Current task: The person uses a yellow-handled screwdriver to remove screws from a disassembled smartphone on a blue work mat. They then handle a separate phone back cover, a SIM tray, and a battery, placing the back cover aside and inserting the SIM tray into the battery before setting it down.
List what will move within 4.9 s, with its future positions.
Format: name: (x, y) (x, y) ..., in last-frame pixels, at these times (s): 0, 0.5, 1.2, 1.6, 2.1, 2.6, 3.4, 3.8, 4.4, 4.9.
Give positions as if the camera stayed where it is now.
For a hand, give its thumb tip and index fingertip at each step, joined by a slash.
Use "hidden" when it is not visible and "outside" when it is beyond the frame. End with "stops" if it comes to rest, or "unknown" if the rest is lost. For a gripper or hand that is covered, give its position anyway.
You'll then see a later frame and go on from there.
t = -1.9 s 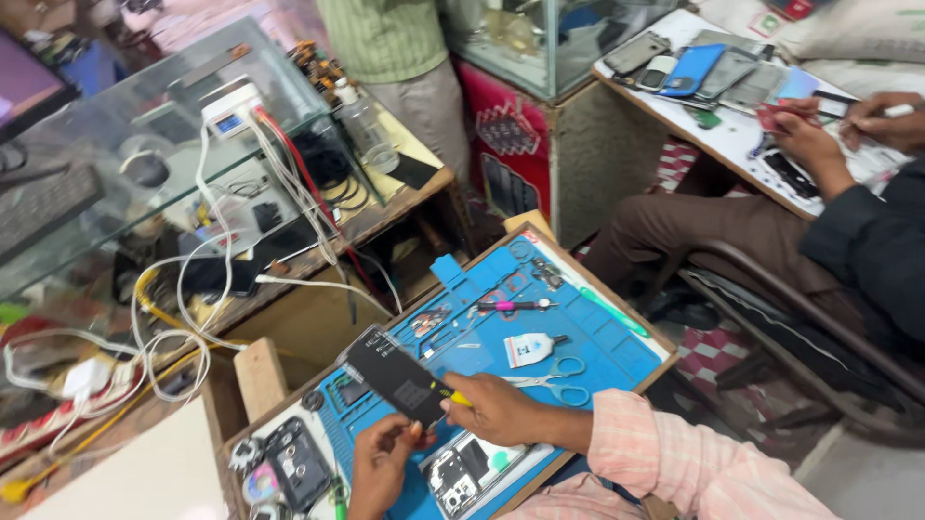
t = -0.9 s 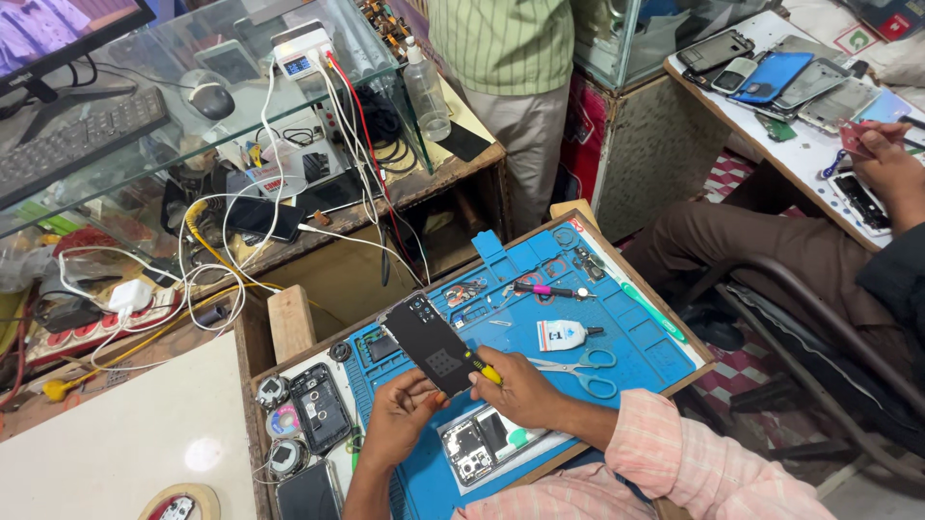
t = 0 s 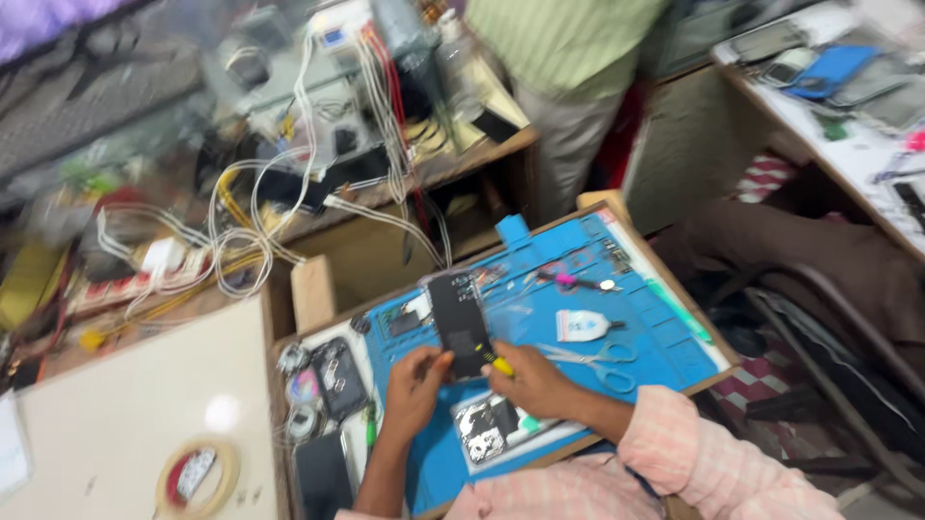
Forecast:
iridescent phone back cover with black inside: (461, 325) (471, 318) (469, 322) (468, 322) (481, 320) (499, 330) (496, 334) (489, 333) (493, 326) (467, 359)
yellow-handled screwdriver: (503, 367) (540, 344) (543, 346) (549, 331) (552, 332) (555, 315) (552, 324) (550, 330) (547, 319) (518, 341)
left hand: (448, 359)/(453, 362) (475, 381)/(473, 358) (482, 372)/(479, 363) (481, 371)/(478, 364) (492, 378)/(480, 374) (498, 385)/(487, 377) (495, 388)/(485, 384) (492, 387)/(484, 383) (497, 378)/(489, 374) (453, 344)/(462, 350)
right hand: (484, 370)/(491, 367) (517, 351)/(519, 353) (520, 350)/(522, 355) (528, 332)/(523, 339) (529, 346)/(522, 337) (526, 325)/(527, 321) (524, 330)/(524, 330) (526, 350)/(512, 324) (520, 323)/(521, 325) (491, 354)/(488, 346)

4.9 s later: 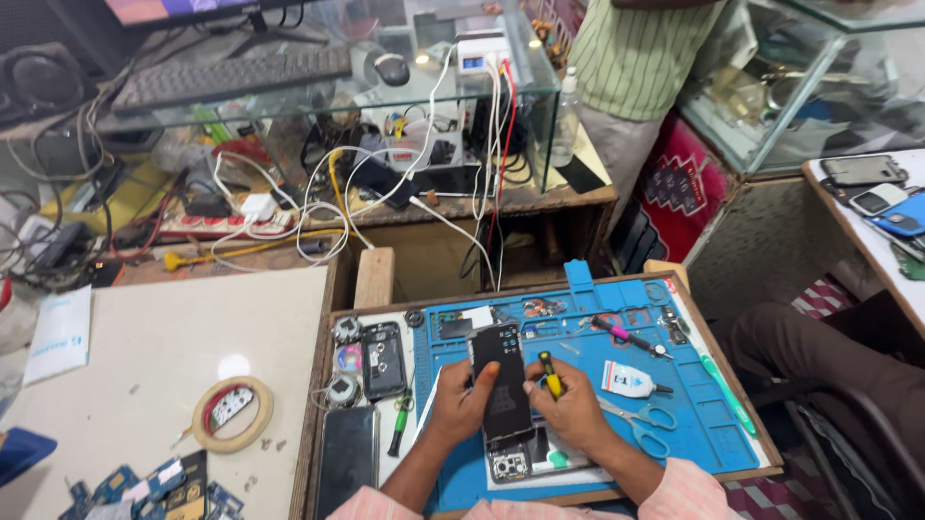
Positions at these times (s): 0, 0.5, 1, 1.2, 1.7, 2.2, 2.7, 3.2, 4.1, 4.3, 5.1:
iridescent phone back cover with black inside: (502, 384) (493, 380) (470, 371) (466, 366) (513, 351) (505, 367) (509, 377) (519, 373) (516, 376) (516, 376) (590, 318)
yellow-handled screwdriver: (554, 383) (542, 375) (532, 390) (532, 393) (589, 383) (590, 393) (598, 395) (601, 388) (568, 449) (578, 427) (669, 362)
left hand: (495, 366)/(500, 374) (490, 365)/(493, 362) (454, 351)/(468, 364) (450, 343)/(457, 360) (474, 349)/(469, 329) (462, 340)/(455, 327) (458, 339)/(451, 336) (439, 331)/(433, 324) (460, 351)/(481, 337) (463, 352)/(482, 341) (499, 384)/(492, 355)
right hand: (524, 387)/(524, 379) (516, 374)/(517, 377) (507, 397)/(505, 383) (501, 405)/(505, 387) (552, 388)/(554, 379) (555, 400)/(552, 391) (565, 404)/(561, 395) (568, 398)/(566, 390) (567, 419)/(552, 408) (558, 413)/(558, 395) (616, 371)/(639, 348)

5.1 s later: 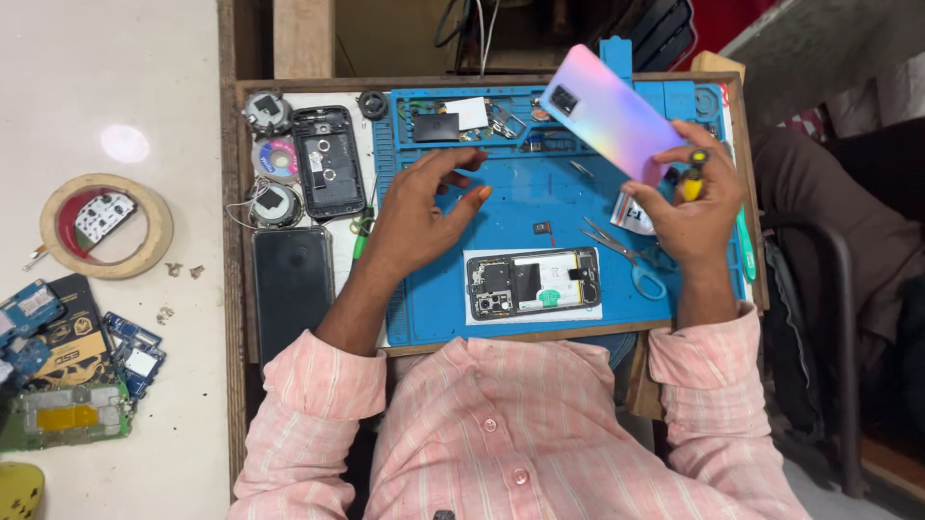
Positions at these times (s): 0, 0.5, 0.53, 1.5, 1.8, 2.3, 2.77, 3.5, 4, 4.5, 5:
iridescent phone back cover with black inside: (614, 114) (582, 141) (582, 142) (556, 141) stops
yellow-handled screwdriver: (692, 182) (662, 190) (661, 190) (614, 176) (603, 176) (626, 180) (674, 179) (639, 184) (664, 237) (648, 243) (618, 193)
left hand: (482, 192)/(476, 154) (473, 195)/(468, 158) (474, 197)/(470, 160) (470, 201)/(464, 176) (464, 192)/(457, 168) (422, 163)/(421, 147) (328, 119)/(343, 136) (500, 284)/(486, 238) (495, 338)/(500, 261) (484, 341)/(505, 291) (488, 335)/(506, 290)
right hand: (621, 186)/(660, 160) (602, 203)/(631, 174) (601, 203)/(629, 174) (571, 194)/(600, 159) (567, 193)/(595, 153) (578, 188)/(608, 152) (670, 168)/(644, 171) (618, 175)/(629, 167) (647, 224)/(657, 214) (630, 237)/(636, 228) (602, 191)/(603, 177)

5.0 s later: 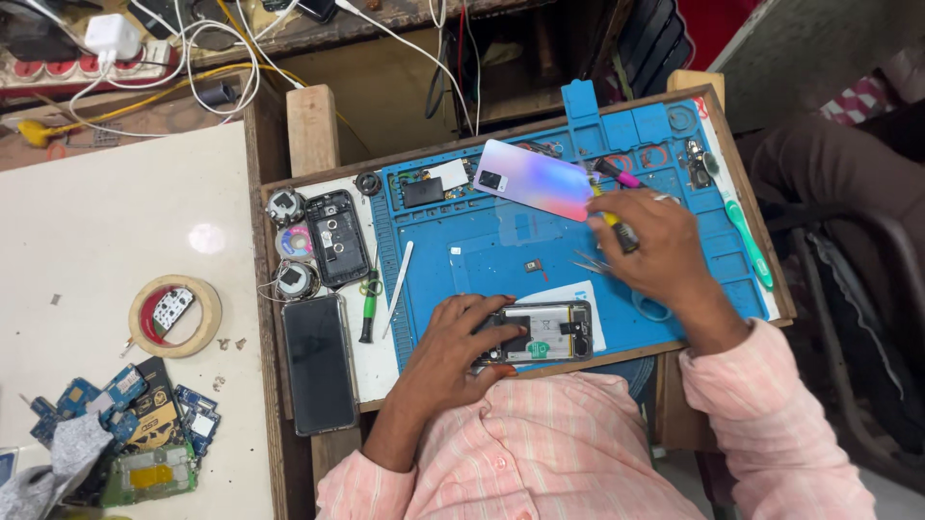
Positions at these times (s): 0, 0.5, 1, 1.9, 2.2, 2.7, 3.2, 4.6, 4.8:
yellow-handled screwdriver: (611, 221) (533, 257) (540, 254) (529, 270) (543, 259) (477, 246) (423, 257) stops
small SIM tray: (533, 266) (533, 266) hidden hidden hidden hidden hidden (466, 262) (467, 262)
left hand: (508, 375)/(518, 330) (519, 368)/(524, 307) (522, 363)/(521, 301) (444, 289)/(436, 282) (421, 277)/(409, 271) (414, 278)/(403, 272) (420, 275)/(411, 264) (470, 277)/(462, 256) (470, 276)/(463, 255)
right hand: (596, 222)/(592, 209) (549, 271)/(547, 254) (548, 267)/(554, 251) (539, 276)/(534, 271) (562, 248)/(556, 230) (519, 252)/(532, 234) (469, 264)/(466, 247) (491, 253)/(481, 236) (492, 250)/(487, 245)

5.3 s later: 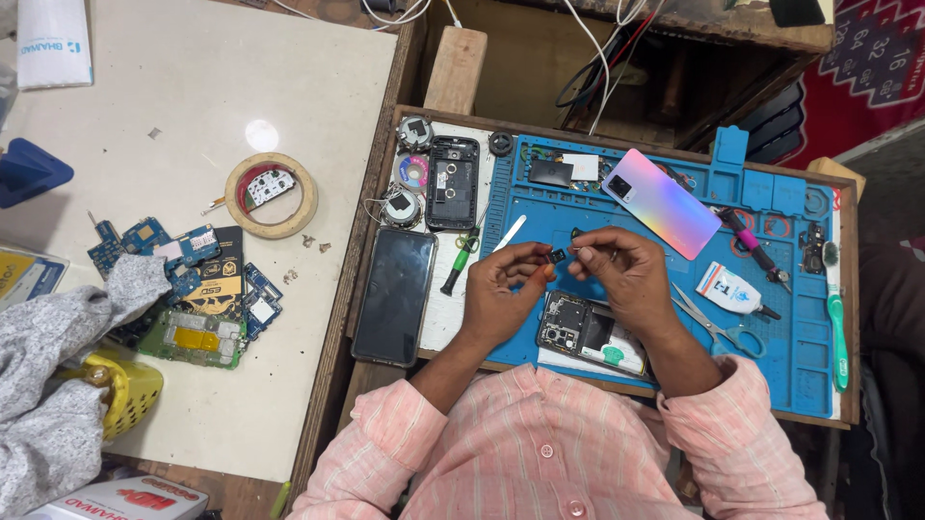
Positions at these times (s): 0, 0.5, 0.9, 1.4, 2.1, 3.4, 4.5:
small SIM tray: (558, 256) (543, 252) (544, 252) (549, 253) (558, 254) (562, 260) (704, 340)
left hand: (549, 272)/(546, 248) (531, 254)/(534, 252) (530, 249)/(532, 255) (536, 251)/(537, 255) (551, 269)/(549, 254) (552, 270)/(559, 255) (581, 387)/(616, 331)
right hand: (582, 252)/(575, 244) (578, 260)/(572, 251) (577, 261)/(572, 252) (578, 262)/(573, 253) (581, 254)/(576, 244) (573, 261)/(577, 251) (713, 340)/(720, 326)

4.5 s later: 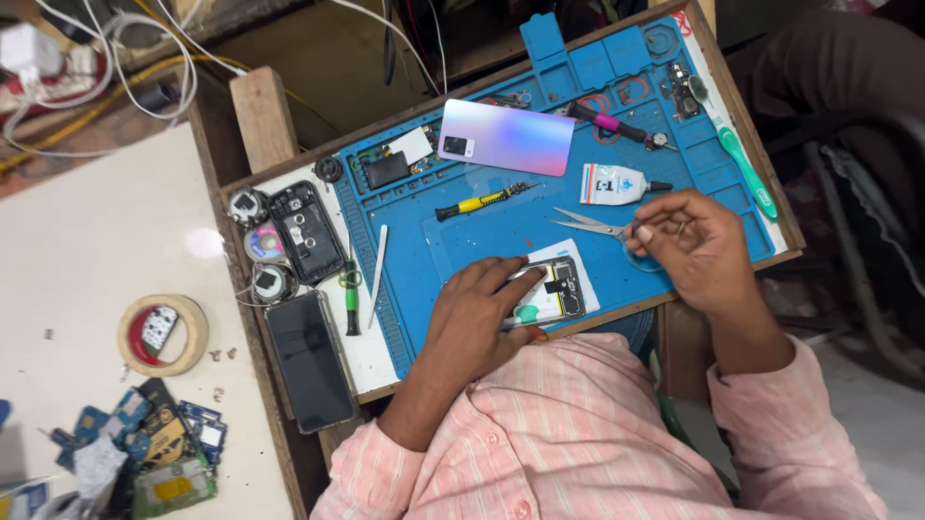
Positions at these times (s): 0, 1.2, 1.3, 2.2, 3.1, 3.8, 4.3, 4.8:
disassembled smartphone: (528, 296) (519, 298) (523, 300) (523, 309) (519, 299) (490, 240) (499, 231) (546, 218)
small SIM tray: (630, 231) (532, 250) (536, 253) hidden hidden hidden hidden hidden
left hand: (537, 337)/(540, 270) (511, 344)/(524, 254) (517, 347)/(529, 256) (517, 351)/(549, 269) (512, 341)/(546, 256) (482, 266)/(462, 186) (440, 243)/(452, 190) (479, 255)/(486, 211)
right hand: (637, 226)/(638, 209) (558, 261)/(558, 246) (567, 260)/(567, 243) (560, 290)/(558, 284) (567, 285)/(538, 277) (545, 302)/(537, 211) (557, 281)/(537, 223) (612, 222)/(582, 189)

